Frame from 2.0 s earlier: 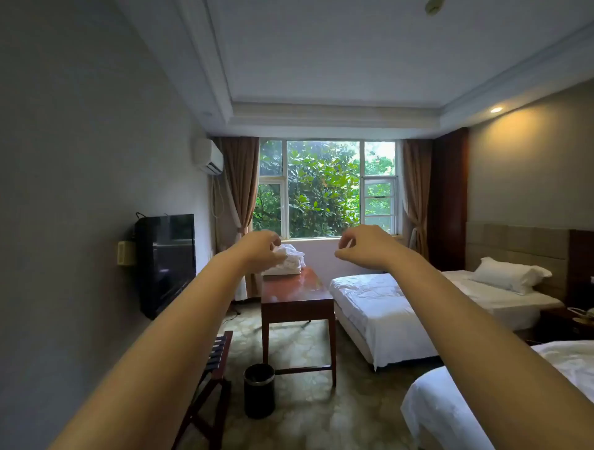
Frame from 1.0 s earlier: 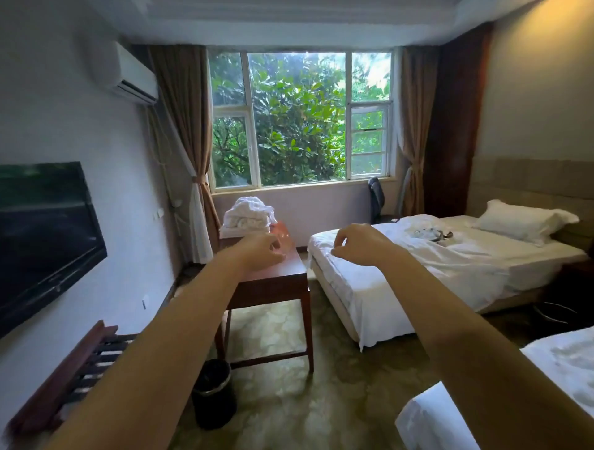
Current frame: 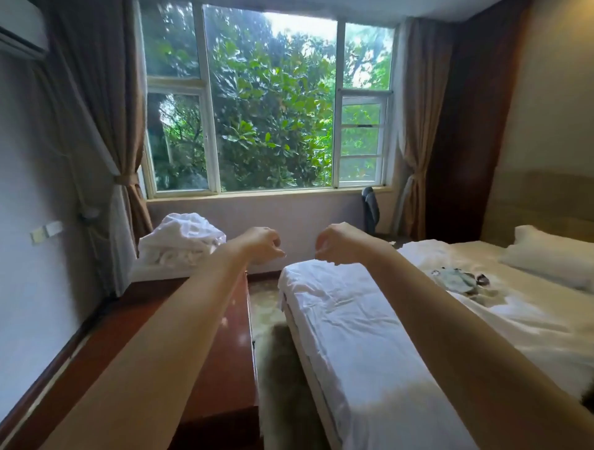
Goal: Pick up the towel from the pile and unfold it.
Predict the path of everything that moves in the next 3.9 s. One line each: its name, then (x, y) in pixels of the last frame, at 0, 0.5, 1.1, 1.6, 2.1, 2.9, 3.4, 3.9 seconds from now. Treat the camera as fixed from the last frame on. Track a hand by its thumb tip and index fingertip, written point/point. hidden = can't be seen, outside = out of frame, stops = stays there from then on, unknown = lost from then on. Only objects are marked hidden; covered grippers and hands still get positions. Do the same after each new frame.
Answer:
left hand: (286, 249)/(279, 245) (278, 211)/(273, 211) (242, 184)/(239, 185) (209, 184)/(205, 184) (178, 189)/(173, 190) (178, 229)/(168, 240) (177, 225)/(168, 237) (179, 224)/(165, 236)
right hand: (315, 254)/(321, 257) (301, 207)/(302, 210) (258, 184)/(260, 184) (218, 182)/(218, 183) (189, 186)/(186, 187) (188, 226)/(186, 222) (182, 220)/(178, 220) (188, 213)/(186, 218)

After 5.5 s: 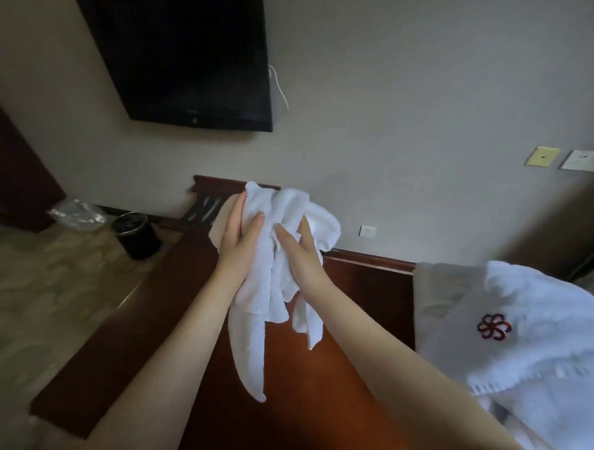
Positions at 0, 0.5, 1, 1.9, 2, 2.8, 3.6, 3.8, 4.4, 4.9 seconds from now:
small white towel: (272, 264) (203, 252) (195, 261) (286, 279) (286, 279) (286, 279) (286, 279) (286, 279) hidden hidden
large bundle of white towels: (529, 343) (529, 343) (529, 343) (500, 387) (494, 383) (512, 374) (362, 287) (300, 283) (225, 297) (226, 307)
left hand: (259, 213)/(244, 189) (202, 228)/(185, 213) (226, 252)/(212, 242) (554, 319)/(487, 280) (555, 327)/(477, 282) (586, 323)/(534, 266) (335, 208)/(321, 173) (269, 205)/(253, 173) unknown

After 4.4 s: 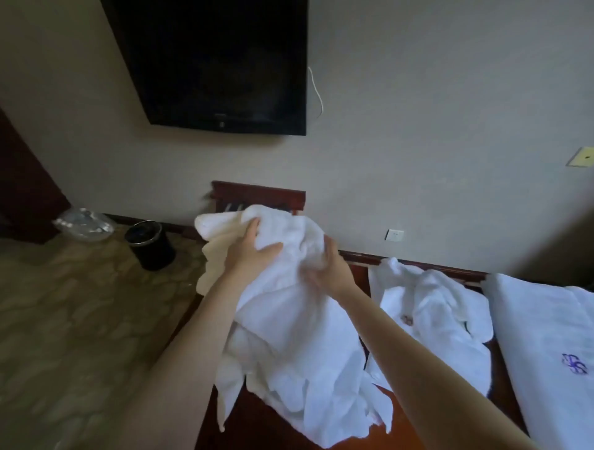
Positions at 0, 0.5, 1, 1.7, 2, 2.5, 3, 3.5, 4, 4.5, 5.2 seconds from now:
large bundle of white towels: (292, 320) (292, 336) (250, 332) stops
white towel with red logo: (394, 311) (394, 311) (409, 363) (421, 355) (451, 294) (429, 253) (314, 194) (307, 231) (312, 228) hidden hidden
white towel with purple logo: (445, 325) (445, 325) (449, 319) (451, 329) (483, 314) (444, 298) (404, 321) (394, 314) (391, 294) (344, 231) (306, 264)
right hand: (304, 269)/(323, 238) (318, 285)/(317, 273) (451, 302)/(471, 287) (453, 328)/(464, 321) (484, 304)/(482, 296) (458, 269)/(443, 264) (337, 252)/(326, 246) (366, 317)/(374, 305) (395, 249)/(410, 254) (320, 131)/(319, 128) (309, 231)/(310, 226)

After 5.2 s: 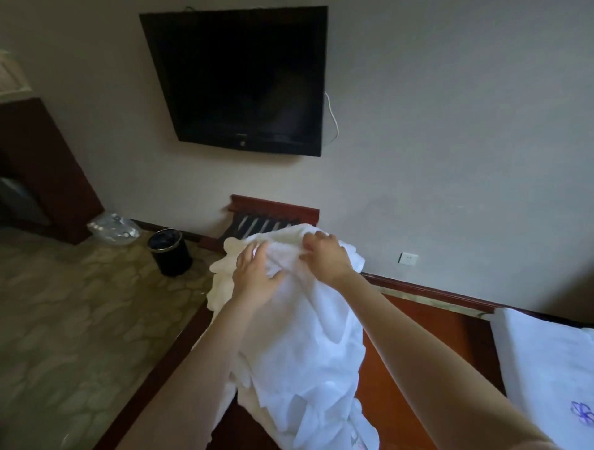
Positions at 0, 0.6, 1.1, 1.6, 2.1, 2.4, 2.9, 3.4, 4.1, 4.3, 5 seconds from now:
white towel with red logo: hidden (324, 282) (374, 306) (378, 310) (373, 341) (354, 356) (333, 369) (305, 283) (264, 270) (239, 253) (239, 253)
white towel with purple logo: (302, 283) (447, 331) (448, 419) (448, 419) (448, 419) (448, 419) (448, 419) (448, 419) (448, 419) (448, 419) (434, 422)
left hand: (285, 269)/(265, 240) (459, 300)/(459, 277) (371, 305)/(365, 287) (348, 326)/(335, 318) (325, 329)/(319, 307) (300, 335)/(303, 313) (270, 334)/(278, 313) (253, 219)/(280, 228) (288, 269)/(288, 270) (349, 297)/(348, 290) (431, 430)/(407, 393)
right hand: (306, 252)/(308, 246) (528, 245)/(526, 243) (449, 342)/(451, 321) (366, 338)/(378, 309) (360, 354)/(368, 317) (324, 368)/(341, 330) (306, 361)/(319, 335) (282, 234)/(286, 229) (309, 291)/(304, 284) (371, 314)/(363, 306) (448, 417)/(454, 403)

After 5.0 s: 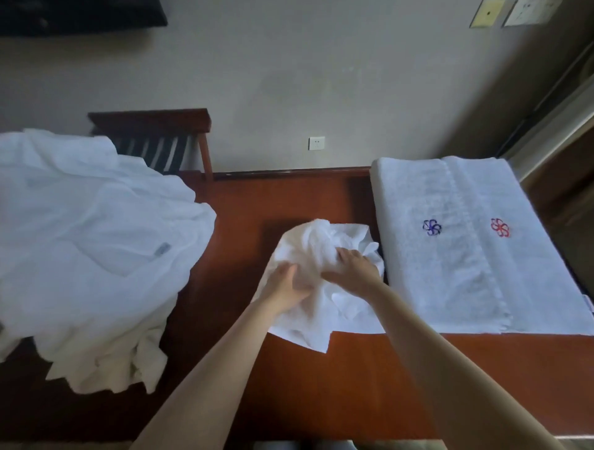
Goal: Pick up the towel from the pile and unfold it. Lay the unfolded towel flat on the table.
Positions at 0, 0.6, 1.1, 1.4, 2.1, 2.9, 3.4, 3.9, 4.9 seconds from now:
white towel with purple logo: (317, 278) (309, 294) (296, 351) (323, 375) (324, 401) (327, 377) (301, 362) (308, 357) (315, 419)
left hand: (313, 285)/(295, 263) (306, 298)/(291, 283) (284, 349)/(274, 338) (325, 346)/(304, 297) (314, 317)/(315, 332) (333, 312)/(330, 300) (308, 325)/(295, 306) (286, 329)/(245, 283) (302, 324)/(298, 337)
right hand: (324, 270)/(335, 257) (312, 299)/(335, 277) (338, 343)/(357, 363) (359, 324)/(357, 337) (392, 347)/(400, 365) (358, 359)/(339, 345) (329, 318)/(340, 301) (349, 318)/(359, 286) (354, 356)/(359, 384)

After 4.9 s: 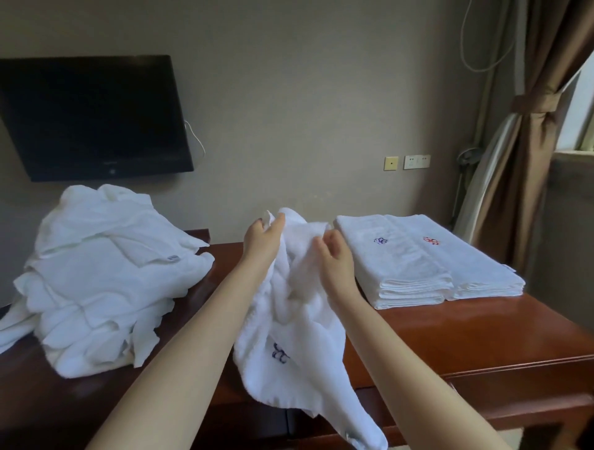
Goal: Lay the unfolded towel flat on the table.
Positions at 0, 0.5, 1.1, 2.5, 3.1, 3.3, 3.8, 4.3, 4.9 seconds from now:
white towel with purple logo: (297, 320) (316, 317) (312, 321) (281, 285) (280, 310) (281, 313) (283, 338) (283, 346) (282, 344)
left hand: (279, 214)/(278, 230) (321, 222)/(306, 179) (275, 190)/(273, 205) (225, 219)/(219, 207) (247, 257)/(233, 242) (259, 255)/(249, 246) (295, 284)/(288, 288) (293, 296)/(293, 284) (290, 297)/(291, 281)
right hand: (317, 239)/(322, 250) (302, 180)/(304, 183) (324, 256)/(335, 247) (328, 204)/(326, 201) (309, 250)/(310, 243) (307, 248)/(309, 239) (337, 277)/(338, 274) (318, 274)/(312, 279) (324, 281)/(322, 284)

